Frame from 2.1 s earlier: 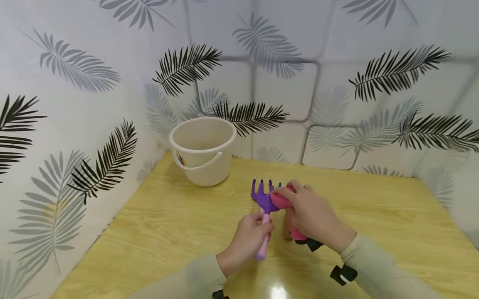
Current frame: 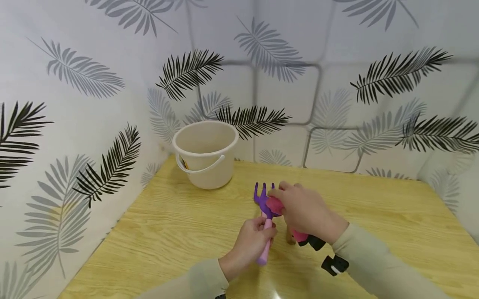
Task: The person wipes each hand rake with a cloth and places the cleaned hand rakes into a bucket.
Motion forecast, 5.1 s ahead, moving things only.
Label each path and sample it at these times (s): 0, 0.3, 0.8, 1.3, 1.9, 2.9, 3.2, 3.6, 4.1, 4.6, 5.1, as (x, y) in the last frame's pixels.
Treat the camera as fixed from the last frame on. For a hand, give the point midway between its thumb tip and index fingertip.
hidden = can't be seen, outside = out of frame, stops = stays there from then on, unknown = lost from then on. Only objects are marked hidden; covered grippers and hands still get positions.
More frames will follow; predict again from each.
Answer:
purple hand rake with pink handle: (269, 221) (272, 222) (272, 225) (270, 223) (273, 224) (272, 242) (280, 228) (280, 227) (277, 223) stops
pink cloth with black edge: (278, 207) (275, 195) (276, 200) (266, 206) (263, 212) (268, 219) (265, 209) (275, 195) (278, 196) (273, 204) (276, 194)
left hand: (275, 220) (277, 221) (278, 225) (277, 224) (277, 229) (281, 227) (283, 229) (283, 230) (281, 226) stops
right hand: (275, 199) (274, 188) (271, 197) (265, 199) (267, 207) (269, 215) (267, 206) (275, 193) (277, 192) (276, 200) (276, 192)

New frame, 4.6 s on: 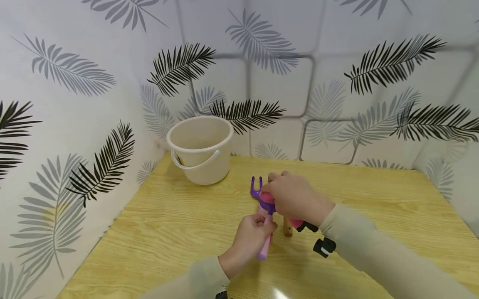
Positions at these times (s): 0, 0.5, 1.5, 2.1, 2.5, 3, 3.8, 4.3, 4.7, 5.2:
purple hand rake with pink handle: (269, 217) (269, 219) (265, 214) (269, 218) (263, 213) (260, 210) (258, 208) (263, 212) stops
pink cloth with black edge: (269, 199) (271, 188) (277, 204) (287, 201) (280, 215) (282, 200) (274, 208) (278, 196) (281, 193) (272, 205)
left hand: (275, 220) (276, 218) (272, 214) (275, 218) (272, 212) (269, 210) (266, 207) (271, 212) stops
right hand: (271, 194) (271, 186) (273, 197) (284, 195) (275, 207) (277, 193) (270, 200) (272, 192) (278, 189) (270, 198)

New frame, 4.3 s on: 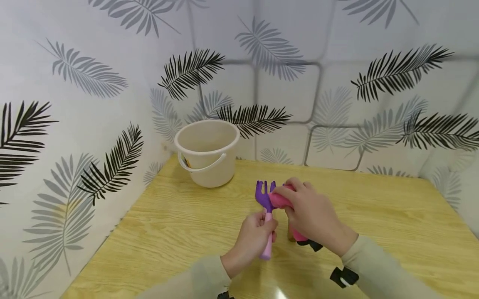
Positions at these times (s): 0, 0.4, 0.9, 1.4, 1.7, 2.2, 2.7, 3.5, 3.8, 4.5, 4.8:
purple hand rake with pink handle: (269, 215) (272, 219) (270, 218) (273, 222) (271, 222) (274, 222) (273, 223) (275, 222) (273, 222) (275, 221) (276, 240)
pink cloth with black edge: (284, 200) (286, 197) (278, 209) (274, 197) (272, 200) (269, 201) (271, 202) (275, 200) (273, 209) (270, 210) (266, 214)
left hand: (276, 216) (279, 218) (277, 219) (280, 223) (278, 224) (279, 223) (278, 225) (281, 224) (280, 223) (280, 219) (282, 224)
right hand: (278, 195) (284, 193) (276, 202) (275, 193) (275, 197) (272, 197) (272, 198) (279, 197) (274, 204) (273, 204) (268, 206)

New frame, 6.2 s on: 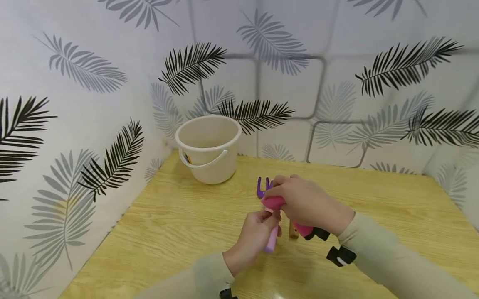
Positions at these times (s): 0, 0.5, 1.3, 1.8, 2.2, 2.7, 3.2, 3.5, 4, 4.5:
purple hand rake with pink handle: (276, 215) (275, 212) (275, 211) (280, 219) (279, 219) (280, 219) (281, 219) (281, 220) (283, 230) (282, 226)
pink cloth with black edge: (276, 203) (288, 207) (293, 206) (302, 198) (299, 207) (291, 200) (284, 199) (281, 211) (308, 192) (274, 206)
left hand: (279, 213) (278, 208) (278, 208) (284, 218) (283, 217) (283, 218) (284, 221) (285, 220) (290, 225) (286, 219)
right hand: (274, 197) (281, 198) (287, 198) (297, 192) (294, 201) (286, 195) (285, 204) (284, 211) (272, 200) (274, 205)

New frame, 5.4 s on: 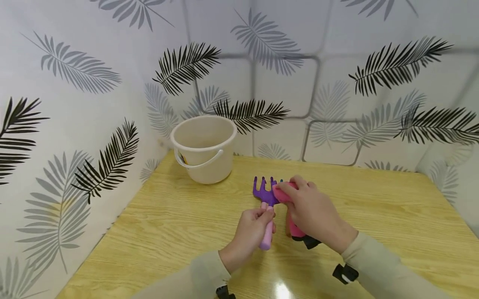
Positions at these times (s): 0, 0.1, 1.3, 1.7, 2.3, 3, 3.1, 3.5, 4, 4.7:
purple hand rake with pink handle: (270, 208) (270, 208) (274, 213) (267, 205) (267, 203) (278, 214) (281, 217) (275, 213) stops
pink cloth with black edge: (285, 196) (285, 197) (289, 204) (298, 191) (296, 187) (285, 205) (281, 201) (290, 206) (283, 210) (292, 206)
left hand: (274, 207) (273, 205) (278, 212) (270, 203) (270, 205) (280, 216) (282, 219) (278, 215) stops
right hand: (280, 192) (280, 195) (286, 200) (292, 187) (290, 184) (284, 203) (281, 203) (285, 203) (284, 209) (290, 202)

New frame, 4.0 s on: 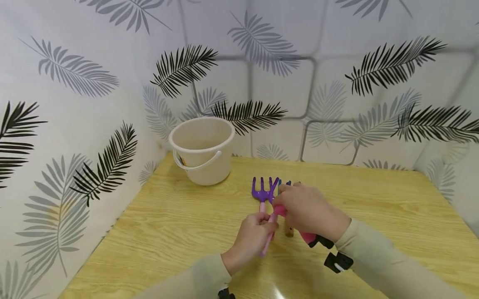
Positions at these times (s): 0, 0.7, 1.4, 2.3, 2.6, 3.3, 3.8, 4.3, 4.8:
pink cloth with black edge: (281, 210) (290, 206) (295, 202) (286, 195) (277, 204) (278, 192) (288, 195) (292, 190) (294, 189)
left hand: (277, 218) (275, 217) (276, 217) (278, 219) (277, 217) (279, 220) (273, 213) stops
right hand: (282, 209) (288, 202) (291, 199) (287, 194) (279, 204) (280, 191) (283, 191) (288, 187) (288, 185)

